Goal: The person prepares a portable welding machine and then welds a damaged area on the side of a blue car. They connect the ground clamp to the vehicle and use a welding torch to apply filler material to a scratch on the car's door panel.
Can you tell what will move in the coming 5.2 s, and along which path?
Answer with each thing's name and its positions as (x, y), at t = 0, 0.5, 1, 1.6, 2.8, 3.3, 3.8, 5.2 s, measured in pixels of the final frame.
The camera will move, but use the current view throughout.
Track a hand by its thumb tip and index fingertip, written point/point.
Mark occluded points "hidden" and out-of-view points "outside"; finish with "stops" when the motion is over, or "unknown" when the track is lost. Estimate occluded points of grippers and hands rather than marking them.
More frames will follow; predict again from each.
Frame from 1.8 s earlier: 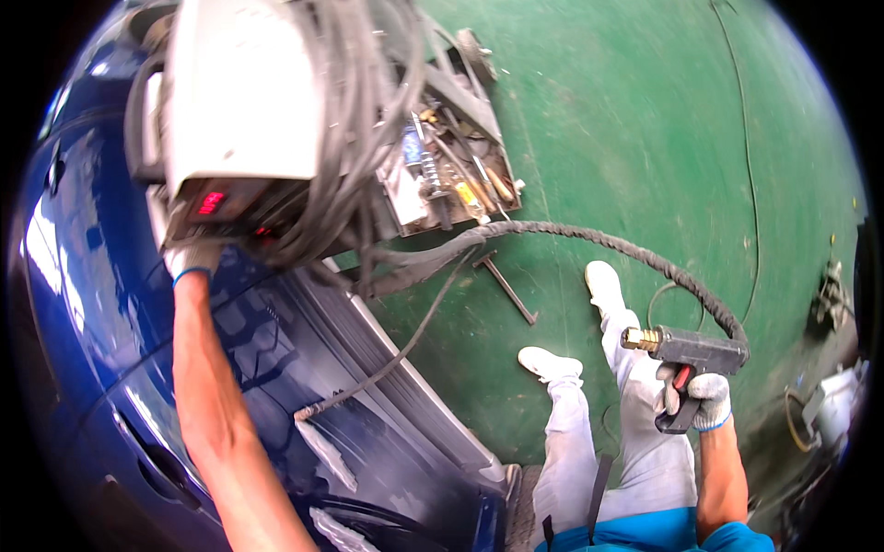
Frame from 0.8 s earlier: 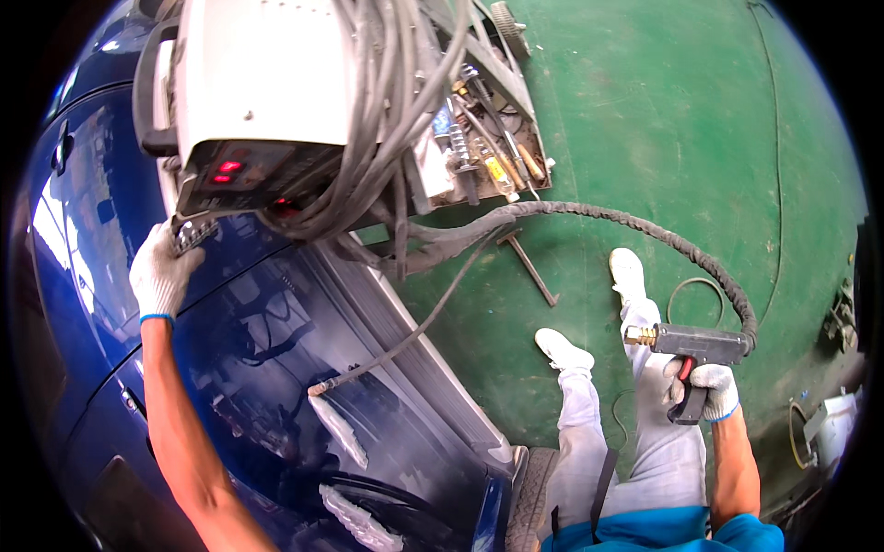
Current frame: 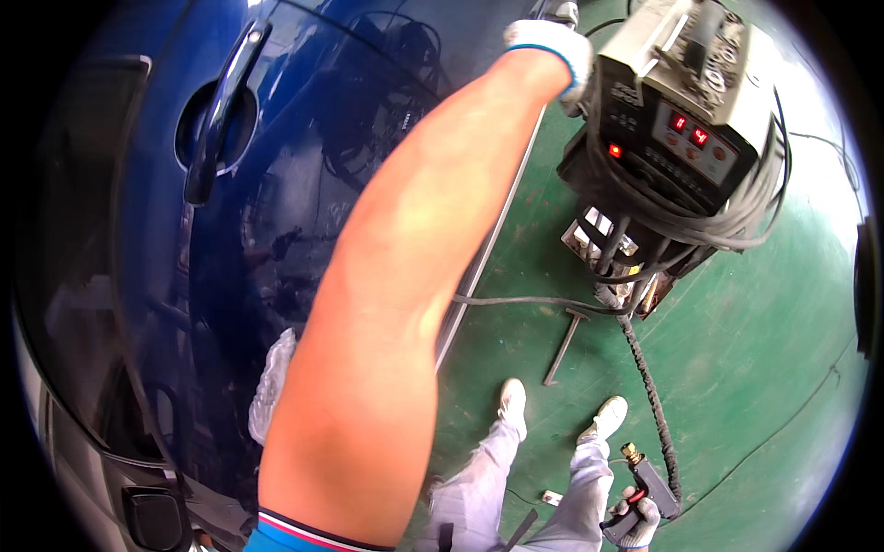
black welding gun with red trigger: (652, 489) (607, 496) (610, 505) (633, 503) (647, 422) (638, 426) (645, 423) (630, 443)
slide hammer with copper tip: (559, 12) (535, 10) (476, 222) (512, 470) (516, 397) (640, 327) (658, 330) (527, 378)
left hand: (564, 95)/(556, 70) (578, 85)/(581, 70) (476, 240)/(456, 221) (533, 471)/(539, 476) (553, 412)/(565, 395) (424, 361)/(399, 344) (382, 368)/(367, 350) (520, 378)/(538, 367)
right hand: (647, 501)/(636, 489) (594, 509)/(589, 486) (602, 519)/(595, 498) (629, 522)/(615, 506) (649, 438)/(634, 428) (643, 445)/(642, 427) (639, 446)/(642, 437) (617, 460)/(612, 441)

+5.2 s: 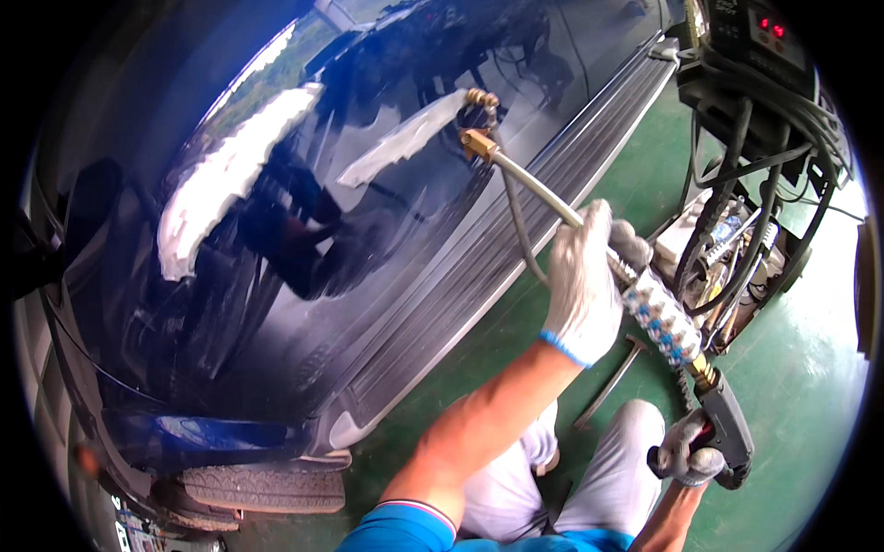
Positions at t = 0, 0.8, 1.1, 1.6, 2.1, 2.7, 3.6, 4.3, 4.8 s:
black welding gun with red trigger: (724, 424) (718, 400) (710, 397) (705, 414) (685, 418) (668, 427) (659, 425) (658, 421) (651, 420)
slide hammer with copper tip: (594, 237) (596, 195) (587, 190) (588, 192) (575, 193) (563, 195) (559, 213) (548, 199) (549, 198)
left hand: (590, 201)/(614, 206) (582, 159)/(603, 176) (576, 157)/(596, 170) (571, 154)/(593, 167) (565, 157)/(586, 170) (553, 159)/(579, 168) (573, 199)/(597, 195) (514, 154)/(554, 165) (511, 152)/(548, 175)
right hand: (704, 457)/(692, 432) (690, 429)/(687, 416) (681, 427)/(679, 411) (676, 435)/(674, 417) (653, 436)/(650, 412) (624, 440)/(621, 411) (618, 457)/(609, 416) (618, 455)/(606, 419) (614, 460)/(596, 426)

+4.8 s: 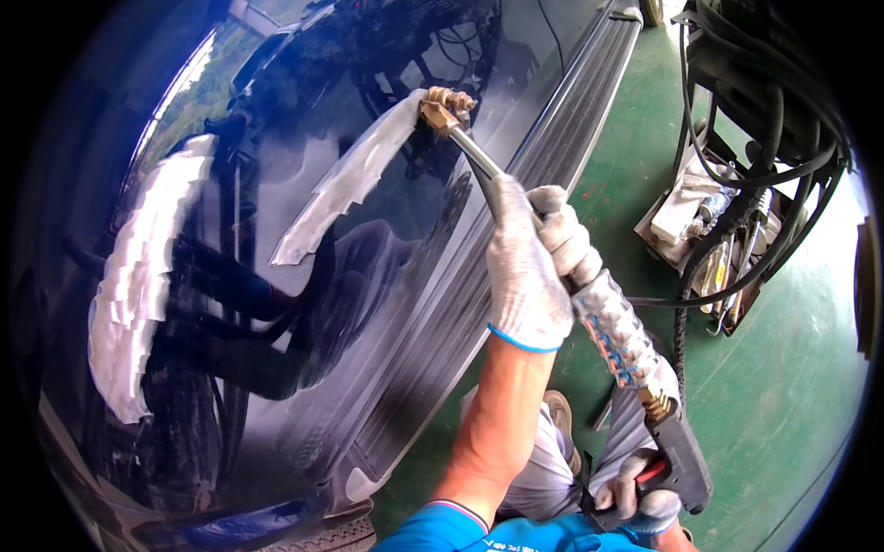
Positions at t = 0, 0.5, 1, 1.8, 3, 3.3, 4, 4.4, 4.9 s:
black welding gun with red trigger: (681, 457) (683, 448) (690, 438) (702, 428) (700, 426) (698, 428) (698, 423) (701, 414) (702, 413)
slide hammer with copper tip: (547, 237) (553, 244) (555, 234) (567, 239) (567, 227) (566, 233) (559, 235) stops
left hand: (487, 180)/(544, 209) (547, 203)/(567, 210) (542, 190)/(562, 196) (602, 231)/(606, 220) (527, 183)/(572, 203) (540, 185)/(576, 204) (558, 198)/(582, 211) (553, 187)/(577, 199) (558, 191)/(578, 197)
right hand: (648, 504)/(625, 471) (666, 489)/(642, 486) (665, 482)/(642, 464) (682, 473)/(658, 441) (678, 466)/(656, 449) (677, 468)/(656, 461) (681, 460)/(661, 456) (688, 454)/(669, 435) (692, 453)/(669, 456)

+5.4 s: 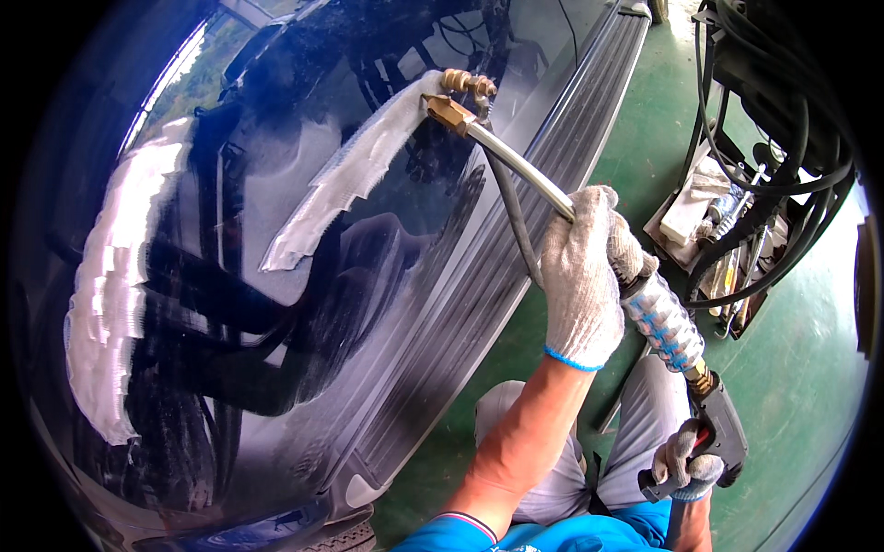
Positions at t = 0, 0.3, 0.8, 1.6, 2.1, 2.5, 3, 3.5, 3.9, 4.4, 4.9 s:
slide hammer with copper tip: (586, 230) (589, 234) (588, 235) (596, 234) (604, 243) (592, 234) (588, 237) (592, 237) (593, 235) (594, 251) (587, 248)
left hand: (592, 189)/(612, 196) (624, 225)/(635, 222) (628, 231)/(637, 220) (556, 179)/(606, 206) (565, 198)/(615, 214) (556, 194)/(603, 202) (557, 196)/(600, 207) (636, 232)/(643, 230) (591, 217)/(613, 210) (548, 184)/(597, 221) (556, 206)/(602, 222)
right hand: (708, 464)/(686, 467) (705, 464)/(682, 453) (704, 465)/(682, 438) (711, 462)/(690, 443) (707, 463)/(687, 463) (705, 458)/(683, 461) (705, 458)/(683, 461) (708, 460)/(685, 430) (711, 458)/(692, 431) (692, 477)/(678, 448) (704, 467)/(684, 444)

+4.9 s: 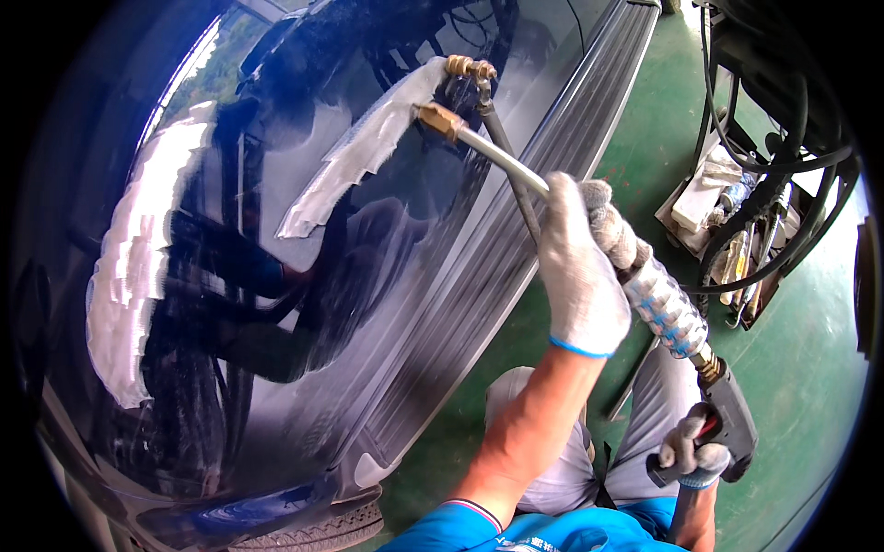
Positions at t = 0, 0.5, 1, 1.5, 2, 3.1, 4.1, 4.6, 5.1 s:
left hand: (552, 178)/(599, 194) (571, 172)/(601, 186) (576, 179)/(601, 185) (622, 199)/(624, 190) (529, 174)/(596, 179) (553, 174)/(594, 187) (625, 199)/(630, 196) (504, 185)/(569, 223) (565, 181)/(605, 203)
right hand: (708, 454)/(689, 428) (705, 446)/(694, 423) (714, 444)/(693, 428) (714, 442)/(693, 413) (718, 444)/(701, 419) (722, 436)/(701, 421) (727, 440)/(707, 410) (709, 464)/(687, 434) (729, 440)/(712, 422)

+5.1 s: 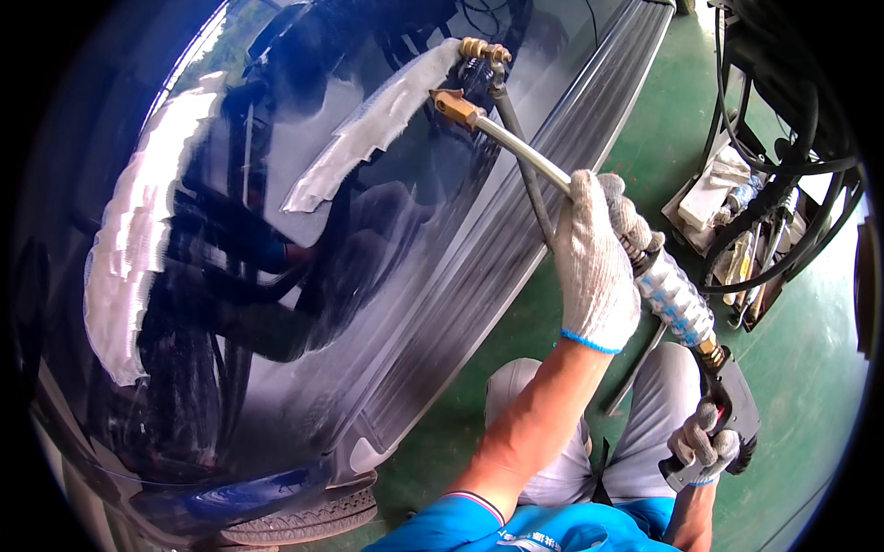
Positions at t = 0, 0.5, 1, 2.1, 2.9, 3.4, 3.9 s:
slide hammer with copper tip: (598, 210) (583, 202) (580, 201) (591, 201) (581, 208) stops
left hand: (573, 166)/(613, 190) (561, 163)/(600, 174) (559, 161)/(599, 176) (557, 170)/(602, 172) (510, 170)/(590, 211) (563, 164)/(596, 187) (625, 202)/(636, 208)
right hand: (728, 439)/(711, 419) (725, 430)/(705, 409) (724, 432)/(705, 420) (731, 432)/(713, 407) (707, 451)/(690, 428) (716, 438)/(697, 420) (719, 436)/(699, 418)

